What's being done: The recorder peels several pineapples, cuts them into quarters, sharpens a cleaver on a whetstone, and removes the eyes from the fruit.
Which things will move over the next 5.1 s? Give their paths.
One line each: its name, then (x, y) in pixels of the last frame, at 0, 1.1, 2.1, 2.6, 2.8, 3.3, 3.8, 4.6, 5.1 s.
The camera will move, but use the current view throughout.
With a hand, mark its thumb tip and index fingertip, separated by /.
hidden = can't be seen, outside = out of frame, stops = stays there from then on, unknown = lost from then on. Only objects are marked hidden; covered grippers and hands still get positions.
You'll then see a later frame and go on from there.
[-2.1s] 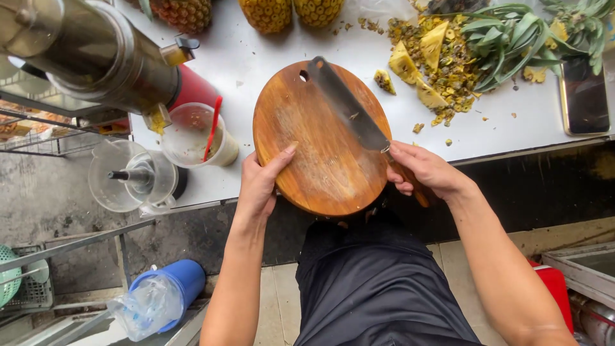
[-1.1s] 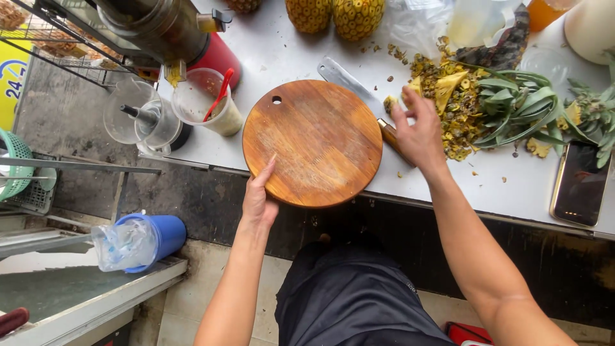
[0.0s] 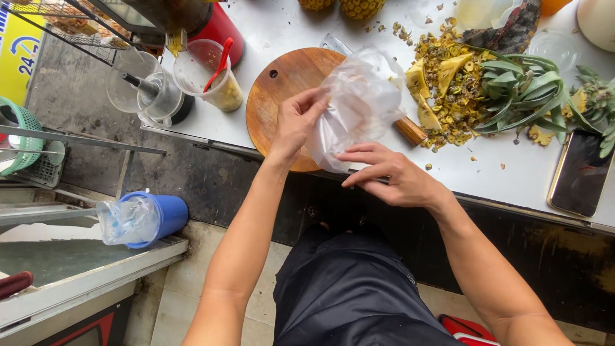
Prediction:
clear plastic bag: (357, 108) (265, 134) (261, 138) (300, 137) (266, 141) (279, 170) (268, 187) (309, 94) (263, 152)
peeled yellow pineapple: (361, 7) (361, 7) (361, 7) (361, 7) (361, 7) outside (343, 19) (361, 57) (322, 116)
left hand: (327, 101)/(332, 92) (285, 150)/(287, 132) (218, 183)/(215, 173) (290, 185)/(287, 174) (205, 176)/(208, 163) (217, 157)/(209, 147) (218, 155)/(211, 155) (293, 31)/(282, 8) (235, 145)/(228, 117)
right hand: (364, 179)/(348, 174) (319, 128)/(315, 100) (302, 160)/(286, 124) (316, 150)/(293, 134) (315, 162)/(286, 149) (335, 13)/outside (335, 46)/outside (415, 57)/(357, 6) (336, 104)/(324, 91)

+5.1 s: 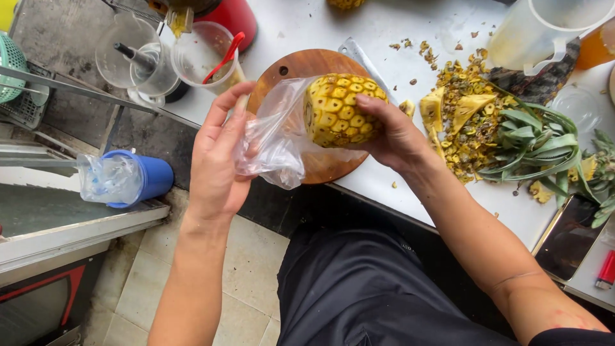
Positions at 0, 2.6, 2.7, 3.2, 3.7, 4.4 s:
clear plastic bag: (283, 135) (282, 126) (281, 136) (289, 124) (293, 123) (372, 16)
peeled yellow pineapple: (344, 111) (310, 116) (310, 116) (310, 116) (310, 116) (387, 35)
peeled yellow pineapple: (346, 4) (344, 38) (323, 67) (264, 113) (259, 115) (333, 21)
left hand: (253, 121)/(251, 89) (201, 134)/(195, 132) (198, 131)/(214, 134) (216, 138)/(233, 114) (224, 116)/(236, 99) outside
right hand: (362, 101)/(350, 85) (372, 40)/(368, 13) (335, 87)/(330, 26) (266, 145)/(247, 99) (319, 97)/(318, 85) outside

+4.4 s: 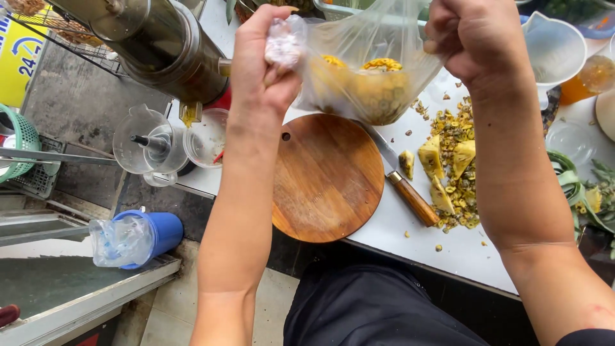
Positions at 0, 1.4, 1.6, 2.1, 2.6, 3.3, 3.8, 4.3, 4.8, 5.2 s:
round wooden cutting board: (321, 178) (321, 178) (321, 178) (315, 167) (349, 171) (377, 185) stops
peeled yellow pineapple: (381, 89) (405, 50) stops
peeled yellow pineapple: (329, 82) (365, 18) stops
small unpeeled pineapple: (264, 8) (261, 5) (259, 2) (269, 9) (309, 33) (335, 163) (347, 156) (361, 150) stops
leafy pineapple crown: hidden hidden hidden outside (315, 47) (379, 139) (390, 145) (401, 140) stops
left hand: (282, 6)/(277, 13) (298, 184)/(282, 165) (277, 177)/(257, 160) (272, 175)/(252, 154) (299, 187)/(285, 154) (345, 206)/(334, 129) (426, 232)/(457, 183) outside outside (434, 282)/(433, 244)
right hand: outside/(463, 17) (244, 10)/outside (246, 15)/outside (256, 27)/(277, 11) (306, 30)/(320, 21) (375, 228)/(388, 198) (445, 257)/(470, 239) outside outside (482, 319)/(495, 298)

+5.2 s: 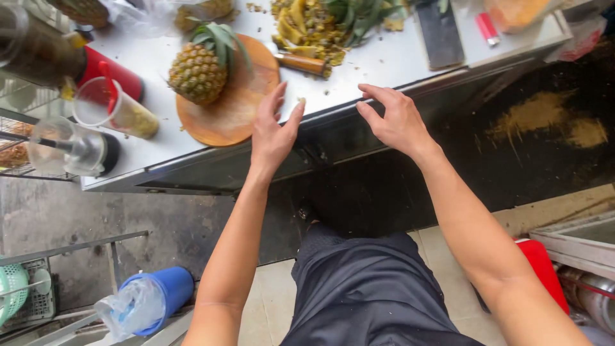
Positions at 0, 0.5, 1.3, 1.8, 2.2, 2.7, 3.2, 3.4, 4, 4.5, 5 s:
wooden-handled cleaver: (277, 56) (295, 63) (307, 79) (310, 57) (312, 16) (251, 57) (261, 59) (260, 58) (244, 56) (245, 63) (251, 71)
small unpeeled pineapple: (198, 74) (208, 72) (214, 77) (217, 78) (207, 71) (232, 71) stops
leafy pineapple crown: (221, 41) (220, 45) (229, 40) (228, 40) (219, 31) (254, 46) (254, 44) (255, 43) (252, 47) (250, 44) (249, 43)
left hand: (302, 104)/(285, 82) (232, 95)/(183, 57) (232, 90)/(200, 57) (230, 86)/(204, 57) (220, 78)/(200, 51) (246, 98)/(220, 51) stops
right hand: (361, 106)/(361, 86) (311, 74)/(306, 57) (316, 98)/(316, 69) (344, 71)/(333, 53) (339, 67)/(341, 49) (276, 91)/(281, 83) (281, 92)/(286, 82) (281, 94)/(286, 78) (264, 82)/(266, 70) (265, 92)/(268, 81) (271, 101)/(274, 92)

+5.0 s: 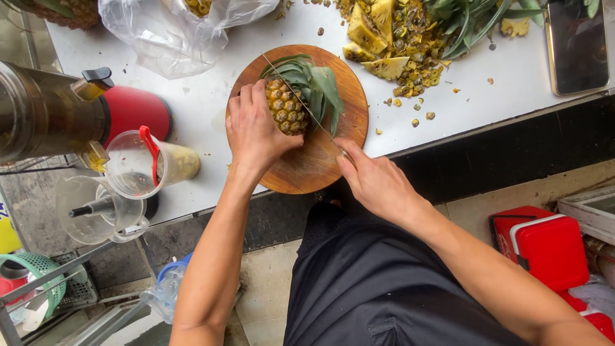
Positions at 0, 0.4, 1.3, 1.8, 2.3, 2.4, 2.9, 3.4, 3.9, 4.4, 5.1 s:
wooden-handled cleaver: (309, 111) (313, 114) (323, 142) (324, 142) (307, 119) (306, 123) (303, 148) (386, 66) (345, 89) (499, 70) (511, 33)
small unpeeled pineapple: (283, 109) (284, 117) (285, 127) (285, 126) (285, 128) (284, 131) (252, 151) (274, 126) (282, 145) stops
leafy pineapple crown: (314, 86) (375, 65) (375, 65) (375, 65) (375, 65) (375, 65) (375, 65) (408, 46) (400, 53) (381, 16) (372, 56)
left hand: (296, 137)/(261, 79) (299, 144)/(267, 84) (301, 154)/(268, 100) (301, 156)/(270, 101) (299, 155)/(265, 100) (298, 156)/(267, 100) (274, 162)/(221, 123) (243, 133)/(251, 132) (349, 145)/(365, 103) (427, 65)/outside (463, 61)/(445, 14)
right hand: (344, 163)/(342, 142) (340, 146)/(340, 130) (357, 191)/(354, 163) (351, 186)/(348, 157) (334, 166)/(334, 143) (335, 172)/(335, 148) (337, 174)/(334, 162) (404, 123)/(404, 106) (384, 147)/(404, 83) (509, 148)/(607, 64) (542, 88)/(520, 107)

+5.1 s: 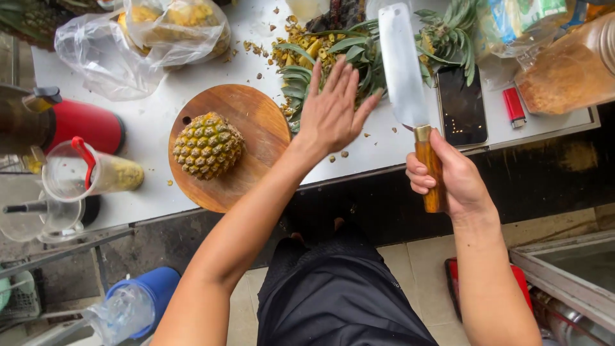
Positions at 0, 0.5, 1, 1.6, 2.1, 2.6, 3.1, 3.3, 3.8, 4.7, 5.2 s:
wooden-handled cleaver: (407, 86) (269, 126) (37, 283) (74, 290) (198, 220) (366, 136) (393, 116) (319, 215) (105, 292) (129, 290) (102, 302)
left hand: (378, 104)/(368, 66) (220, 145)/(213, 123) outside/(87, 343) (97, 325)/(63, 338) (159, 271)/(151, 284) (402, 152)/(372, 124) (417, 139)/(394, 114) (346, 248)/(325, 222) (96, 296)/(94, 288) (126, 293)/(114, 287) (115, 335)/(97, 336)
right hand: (432, 133)/(415, 146) (307, 187)/(296, 171) (91, 298)/(85, 285) (106, 280)/(116, 279) (221, 214)/(229, 215) (396, 140)/(417, 134) (439, 112)/(407, 110) (358, 197)/(330, 202) (120, 282)/(123, 278) (149, 275)/(154, 268) (125, 296)/(125, 285)

